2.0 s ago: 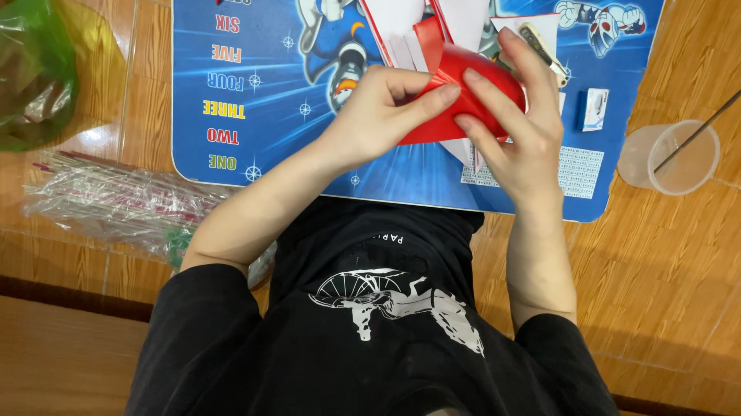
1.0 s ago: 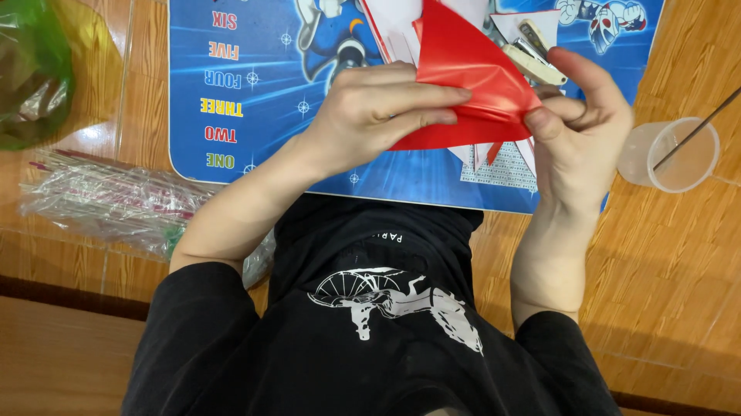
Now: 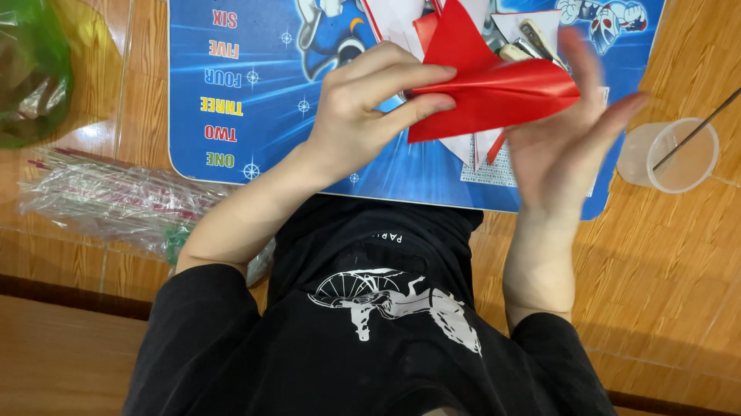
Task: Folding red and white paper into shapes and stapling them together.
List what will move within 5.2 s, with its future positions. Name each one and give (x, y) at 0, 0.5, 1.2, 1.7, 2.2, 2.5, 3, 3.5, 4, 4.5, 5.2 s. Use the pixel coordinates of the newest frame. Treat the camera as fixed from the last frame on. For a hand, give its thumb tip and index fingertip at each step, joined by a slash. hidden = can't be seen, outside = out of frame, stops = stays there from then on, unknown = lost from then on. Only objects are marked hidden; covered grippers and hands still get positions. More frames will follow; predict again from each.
red paper sheet folded into a cone: (480, 87) (474, 84) (464, 118) (468, 84) (489, 97) (487, 100) (491, 96) (491, 98) (488, 99) (476, 100) (469, 129)
left hand: (443, 105)/(446, 71) (436, 102)/(439, 75) (431, 119)/(420, 97) (440, 84)/(437, 77) (458, 89)/(460, 74) (460, 91)/(465, 70) (459, 85)/(469, 69) (457, 86)/(468, 68) (451, 80)/(462, 62) (442, 72)/(452, 58) (483, 117)/(480, 95)
right hand: (622, 95)/(558, 44) (532, 97)/(553, 37) (497, 121)/(514, 104) (512, 107)/(523, 90) (525, 83)/(529, 78) (526, 80)/(527, 71) (532, 80)/(535, 70) (532, 81)/(534, 73) (536, 84)/(535, 79) (537, 92)/(537, 90) (485, 110)/(499, 103)

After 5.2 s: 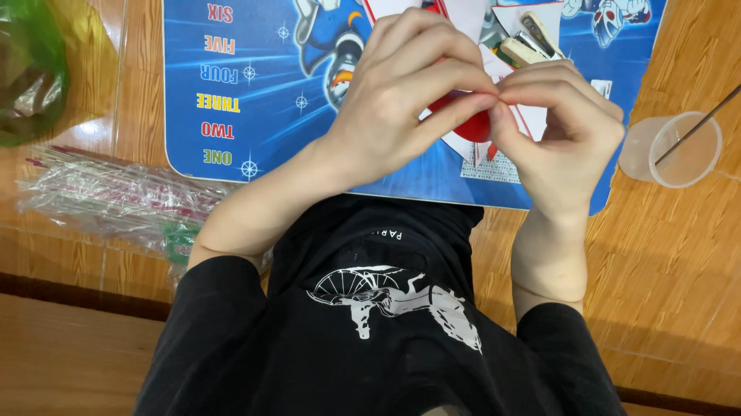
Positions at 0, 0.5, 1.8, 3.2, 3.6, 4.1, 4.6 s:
red paper sheet folded into a cone: (472, 122) (481, 101) (368, 112) (372, 128) (371, 123) (389, 131) (391, 127)
left hand: (487, 110)/(485, 88) (457, 77)/(443, 66) (370, 174)/(386, 149) (374, 190)/(375, 149) (371, 166)/(371, 154) (385, 145)/(381, 136) (383, 136)/(379, 127)
right hand: (489, 103)/(504, 96) (508, 123)/(523, 106) (424, 169)/(402, 156) (419, 174)/(422, 152) (412, 162)/(412, 149) (414, 149)/(415, 137) (422, 148)/(416, 133)

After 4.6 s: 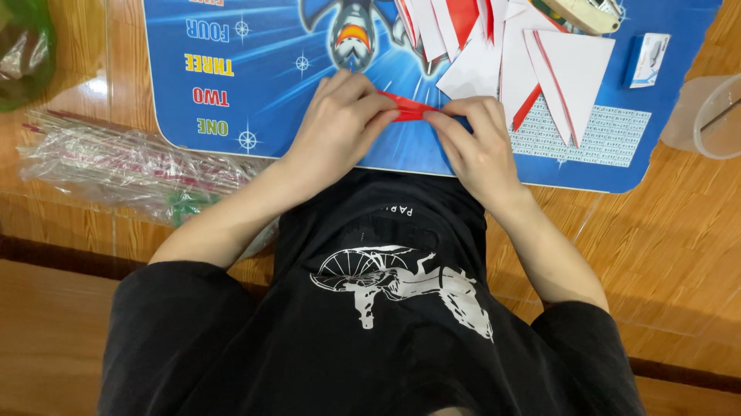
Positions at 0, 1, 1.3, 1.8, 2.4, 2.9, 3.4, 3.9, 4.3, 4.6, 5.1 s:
red paper sheet folded into a cone: (403, 107) (400, 108) (401, 110) (402, 110) (401, 112) (370, 104) (368, 102) (373, 107) (376, 108) (383, 116) (395, 127)
left hand: (393, 118)/(389, 108) (391, 102)/(386, 94) (389, 102)/(384, 93) (388, 101)/(385, 92) (386, 103)/(383, 95) (385, 156)/(394, 109) (383, 160)/(389, 115) (379, 172)/(380, 115) (385, 181)/(385, 113) (371, 145)/(364, 94) (389, 141)/(379, 124)
right hand: (437, 130)/(430, 114) (431, 146)/(430, 113) (431, 145)/(431, 111) (432, 143)/(430, 111) (440, 153)/(440, 121) (426, 153)/(438, 119) (394, 171)/(406, 120) (389, 176)/(401, 123) (404, 179)/(419, 129) (426, 150)/(439, 114) (410, 152)/(419, 130)

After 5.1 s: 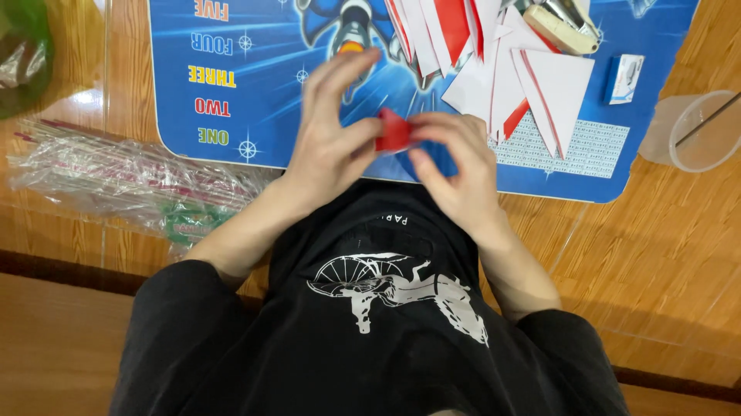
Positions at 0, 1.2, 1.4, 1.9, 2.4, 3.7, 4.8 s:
red paper sheet folded into a cone: (393, 132) (440, 90) (434, 85) (438, 72) (469, 121) (486, 58) (498, 82)
left hand: (387, 145)/(378, 128) (419, 98)/(429, 76) (406, 81)/(422, 69) (425, 80)/(445, 62) (452, 130)/(475, 108) (464, 78)/(471, 51) (481, 90)/(479, 73)
right hand: (406, 155)/(416, 134) (425, 120)/(439, 104) (412, 129)/(420, 104) (436, 104)/(439, 92) (476, 107)/(456, 110) (483, 80)/(477, 73) (505, 83)/(494, 85)

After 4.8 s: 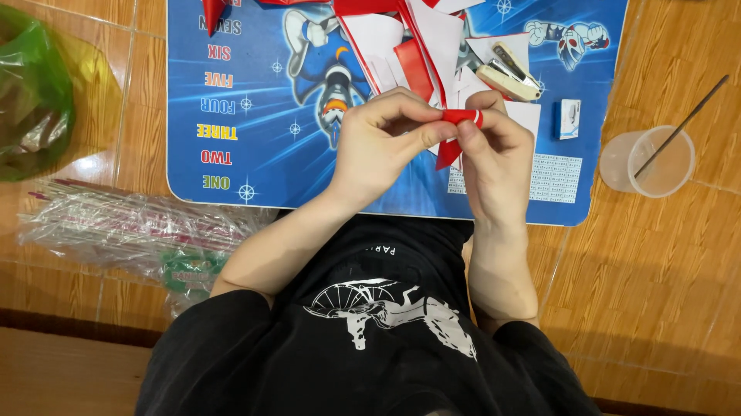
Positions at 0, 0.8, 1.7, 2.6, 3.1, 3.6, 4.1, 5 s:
red paper sheet folded into a cone: (459, 125) (459, 119) (423, 86) (458, 108) (462, 117) (437, 94) (421, 62) (435, 93)
cream stapler: (509, 75) (509, 75) (510, 56) (470, 138) (474, 144) (441, 128) (512, 79) (515, 68)
left hand: (446, 132)/(443, 119) (444, 128)/(447, 107) (400, 88)/(399, 78) (432, 122)/(430, 110) (441, 158)/(436, 113) (415, 105)/(418, 81) (359, 70)/(382, 66) (388, 128)/(394, 95)
right hand: (464, 126)/(457, 128) (466, 121)/(460, 120) (503, 75)/(524, 43) (453, 153)/(462, 103) (451, 156)/(473, 115) (430, 136)/(453, 98) (501, 93)/(527, 47) (408, 145)/(412, 131)

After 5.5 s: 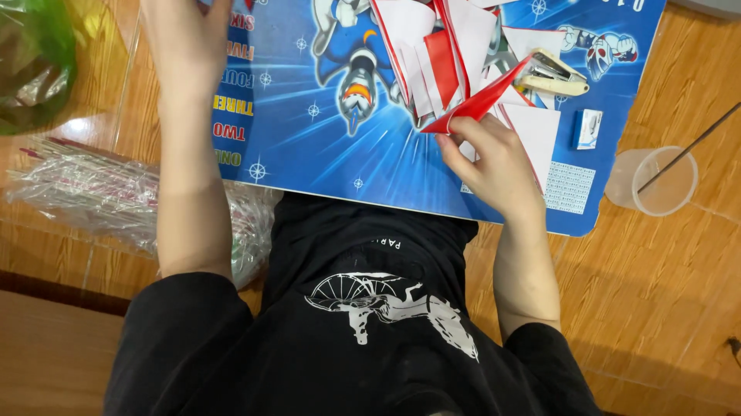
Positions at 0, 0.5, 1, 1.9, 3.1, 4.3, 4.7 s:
red paper sheet folded into a cone: (475, 104) (473, 102) (442, 86) (446, 96) (301, 18) (292, 21) (292, 21)
folded red paper cone: (248, 5) (305, 50) (378, 108) (399, 114) (299, 18) (288, 21) (288, 21)
red triangular paper sheet: hidden hidden hidden hidden hidden (605, 52) (467, 118)
left hand: outside (273, 21)/(262, 18) (381, 123)/(383, 96) (403, 132)/(410, 94) (311, 20)/(309, 13) (367, 61)/(374, 49) (449, 100)/(442, 47)
right hand: (440, 141)/(445, 129) (437, 140)/(444, 125) (408, 148)/(415, 113) (399, 159)/(408, 127) (459, 53)/(478, 12) (638, 31)/(642, 34) (501, 97)/(506, 92)

